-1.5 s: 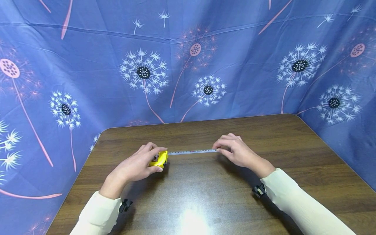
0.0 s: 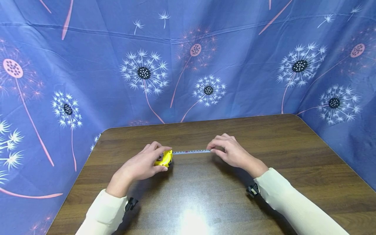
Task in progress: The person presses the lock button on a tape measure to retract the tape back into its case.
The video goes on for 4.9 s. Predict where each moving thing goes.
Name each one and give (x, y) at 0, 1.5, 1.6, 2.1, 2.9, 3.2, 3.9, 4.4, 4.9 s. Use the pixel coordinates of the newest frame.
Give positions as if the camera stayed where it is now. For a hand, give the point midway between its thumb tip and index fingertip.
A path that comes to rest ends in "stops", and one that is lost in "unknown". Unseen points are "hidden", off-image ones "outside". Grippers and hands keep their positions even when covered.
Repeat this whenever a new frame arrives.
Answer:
yellow tape measure: (165, 159) (169, 156) (169, 156) (171, 157) (173, 157) (174, 157) (177, 158) stops
left hand: (172, 161) (176, 158) (177, 158) (178, 158) (181, 159) (182, 159) (184, 160) stops
right hand: (213, 152) (207, 149) (207, 149) (203, 151) (199, 152) (198, 153) (197, 154) stops

